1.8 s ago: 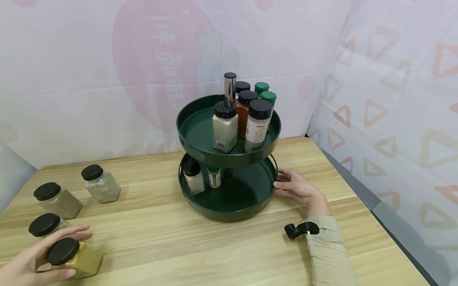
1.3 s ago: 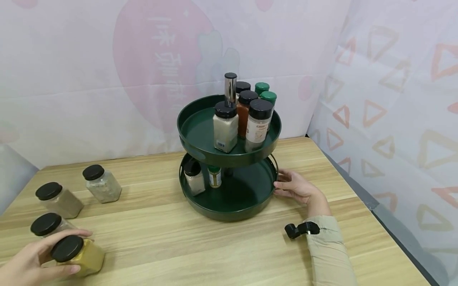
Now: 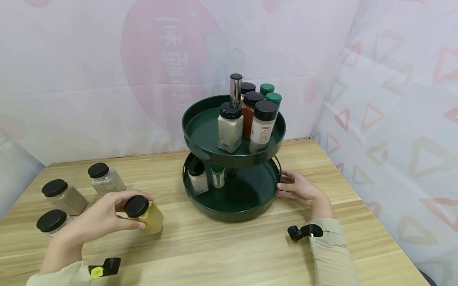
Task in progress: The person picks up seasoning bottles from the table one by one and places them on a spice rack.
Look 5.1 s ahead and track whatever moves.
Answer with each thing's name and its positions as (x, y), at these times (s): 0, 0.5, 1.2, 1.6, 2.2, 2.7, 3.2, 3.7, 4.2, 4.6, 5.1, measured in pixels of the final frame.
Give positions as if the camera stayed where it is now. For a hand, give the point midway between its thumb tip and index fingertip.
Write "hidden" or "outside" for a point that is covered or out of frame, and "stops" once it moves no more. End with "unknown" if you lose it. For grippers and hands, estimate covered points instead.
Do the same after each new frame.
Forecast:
black-lidded jar of yellow powder: (145, 214) (164, 200) (199, 186) (217, 184) (239, 186) (247, 192) stops
left hand: (143, 211) (162, 199) (197, 185) (215, 184) (238, 185) (247, 193) (250, 194) (252, 193) (240, 188) (205, 186) (130, 193)

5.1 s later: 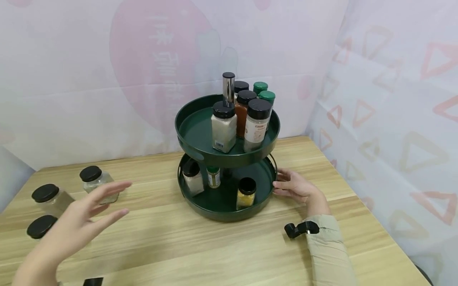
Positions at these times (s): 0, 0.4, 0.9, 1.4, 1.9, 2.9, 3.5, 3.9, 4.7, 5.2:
black-lidded jar of off-white powder: (43, 227) (43, 227) (43, 227) (57, 234) (58, 234) (66, 232) (81, 224) (101, 211) (137, 194) (157, 190)
left hand: (123, 196) (65, 202) (35, 214) (48, 224) (51, 226) (61, 223) (76, 216) (93, 206) (132, 192) (153, 188)

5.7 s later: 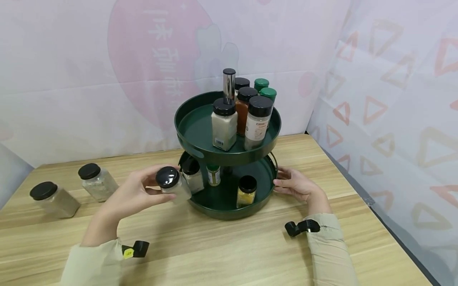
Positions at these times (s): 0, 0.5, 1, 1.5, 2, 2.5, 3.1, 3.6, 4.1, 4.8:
black-lidded jar of off-white powder: (174, 184) (196, 183) (214, 187) (226, 192) (234, 193) stops
left hand: (171, 183) (194, 182) (213, 187) (224, 192) (231, 195) (235, 193) (235, 194) (219, 188) (169, 177) (92, 166)

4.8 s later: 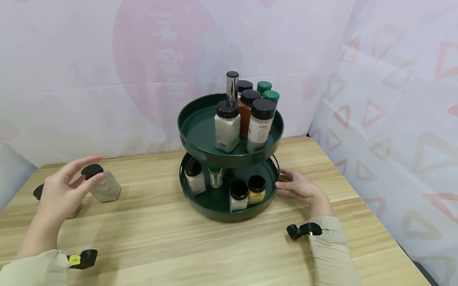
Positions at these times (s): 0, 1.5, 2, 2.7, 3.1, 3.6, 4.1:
black-lidded jar of pale speckled seasoning: (102, 184) (104, 182) (109, 181) (116, 185) (122, 182) (141, 178) (166, 180)
left hand: (96, 167) (95, 174) (99, 173) (107, 179) (113, 177) (130, 174) (156, 176)

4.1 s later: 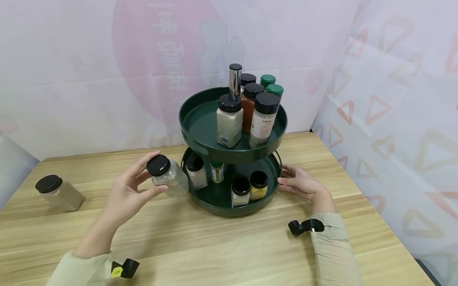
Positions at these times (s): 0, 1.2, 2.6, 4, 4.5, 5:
black-lidded jar of pale speckled seasoning: (167, 176) (222, 179) (230, 179) stops
left hand: (157, 171) (215, 173) (221, 174) (76, 167) (23, 176) (31, 191)

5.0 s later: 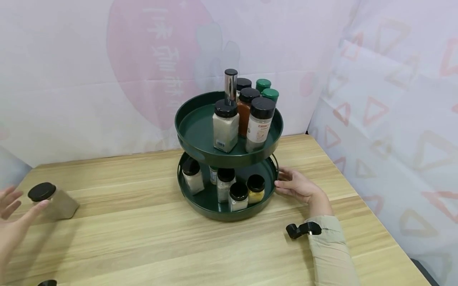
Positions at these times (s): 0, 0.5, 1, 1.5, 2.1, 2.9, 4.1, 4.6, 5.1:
black-lidded jar of brown powder: (54, 201) (54, 201) (54, 200) (61, 200) (78, 193) (123, 183) (188, 178) (202, 185) hidden
left hand: (23, 199) (53, 198) (57, 201) (59, 192) (74, 185) (118, 180) (182, 175) (197, 180) unknown

